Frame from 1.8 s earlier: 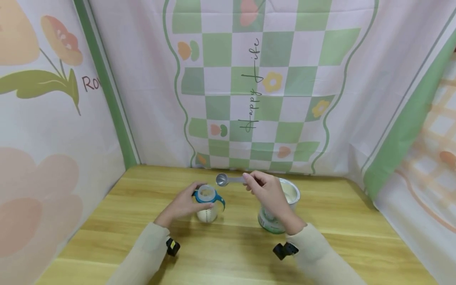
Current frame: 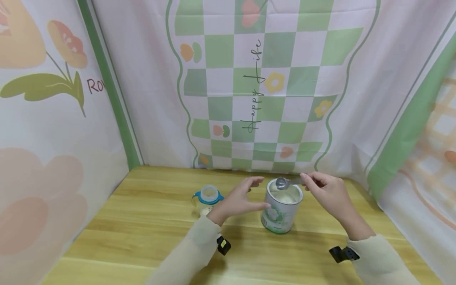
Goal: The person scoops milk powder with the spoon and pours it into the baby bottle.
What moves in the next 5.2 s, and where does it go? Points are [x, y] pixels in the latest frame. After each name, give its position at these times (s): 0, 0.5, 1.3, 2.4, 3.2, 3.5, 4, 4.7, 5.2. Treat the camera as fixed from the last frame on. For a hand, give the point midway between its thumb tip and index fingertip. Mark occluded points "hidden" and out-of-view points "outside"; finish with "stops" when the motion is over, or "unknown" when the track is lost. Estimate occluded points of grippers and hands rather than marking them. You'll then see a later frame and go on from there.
metal measuring spoon: [290, 182] [288, 190] [291, 191] [288, 196] [289, 195] [289, 193] stops
left hand: [276, 191] [283, 192] [294, 194] stops
right hand: [312, 182] [306, 188] [303, 189] [300, 196] [304, 194] [307, 192] [309, 190] [310, 189] [313, 189]

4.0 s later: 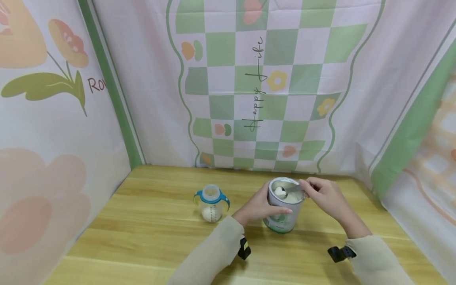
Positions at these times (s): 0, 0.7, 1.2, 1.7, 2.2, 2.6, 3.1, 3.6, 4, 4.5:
metal measuring spoon: [290, 190] [292, 190] [292, 190] [296, 191] [296, 190] [296, 188] [295, 185] [292, 182] [283, 179] [268, 177]
left hand: [296, 194] [296, 194] [296, 194] [296, 195] [294, 195] [294, 195] [291, 191] [285, 187] [277, 183] [262, 177]
right hand: [311, 189] [313, 189] [316, 188] [321, 189] [321, 189] [322, 187] [321, 184] [319, 181] [309, 178] [294, 177]

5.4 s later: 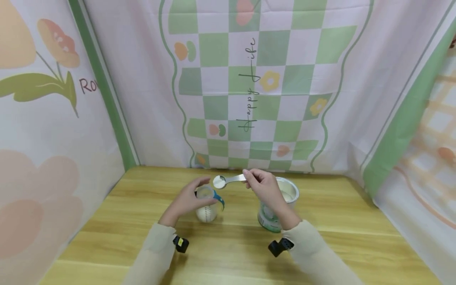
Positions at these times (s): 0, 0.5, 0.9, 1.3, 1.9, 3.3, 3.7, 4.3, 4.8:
metal measuring spoon: [230, 180] [221, 181] [217, 185] [215, 186] [214, 192] [212, 194] [213, 193] [215, 186] [221, 183]
right hand: [254, 177] [242, 179] [236, 183] [233, 186] [230, 195] [228, 201] [228, 199] [233, 189] [243, 182]

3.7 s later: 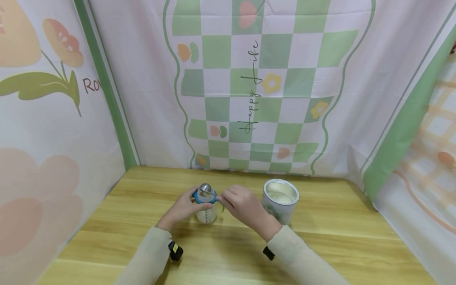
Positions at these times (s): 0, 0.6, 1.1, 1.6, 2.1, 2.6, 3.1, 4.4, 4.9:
metal measuring spoon: [214, 194] [216, 187] [222, 184] [231, 183] [245, 180] [266, 176] [282, 179] [285, 191] [285, 192]
left hand: [219, 195] [218, 194] [219, 195] [219, 195] [221, 193] [229, 186] [246, 183] [286, 194] [288, 192]
right hand: [229, 200] [234, 190] [243, 183] [252, 180] [268, 178] [290, 176] [306, 178] [301, 186] [297, 188]

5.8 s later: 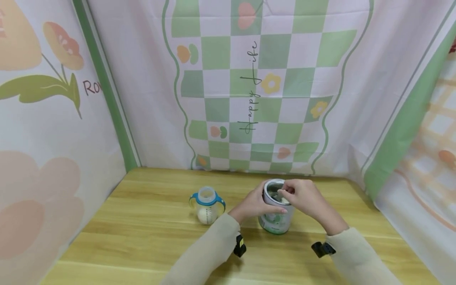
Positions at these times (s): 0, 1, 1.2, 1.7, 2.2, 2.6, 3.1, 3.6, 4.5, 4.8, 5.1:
metal measuring spoon: [281, 193] [280, 192] [281, 192] [285, 191] [288, 191] [286, 190] [288, 190] [288, 188] [285, 183] [280, 181] [274, 180]
left hand: [290, 195] [291, 195] [291, 195] [291, 195] [291, 195] [291, 195] [290, 195] [291, 194] [283, 188] [280, 188] [274, 186]
right hand: [291, 195] [292, 190] [295, 187] [302, 185] [304, 186] [305, 185] [311, 185] [310, 183] [307, 179] [302, 177] [296, 175]

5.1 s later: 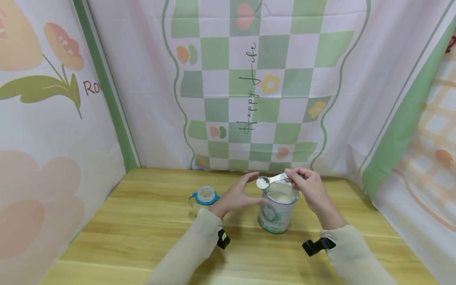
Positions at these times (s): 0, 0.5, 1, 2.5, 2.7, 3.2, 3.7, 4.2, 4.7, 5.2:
metal measuring spoon: [273, 179] [260, 178] [245, 178] [217, 185] [217, 187] [216, 191] stops
left hand: [273, 186] [258, 182] [241, 184] [219, 194] stops
right hand: [295, 174] [282, 173] [266, 172] [235, 183] [234, 186] [231, 192] [232, 200] [230, 202] [231, 201] [231, 197]

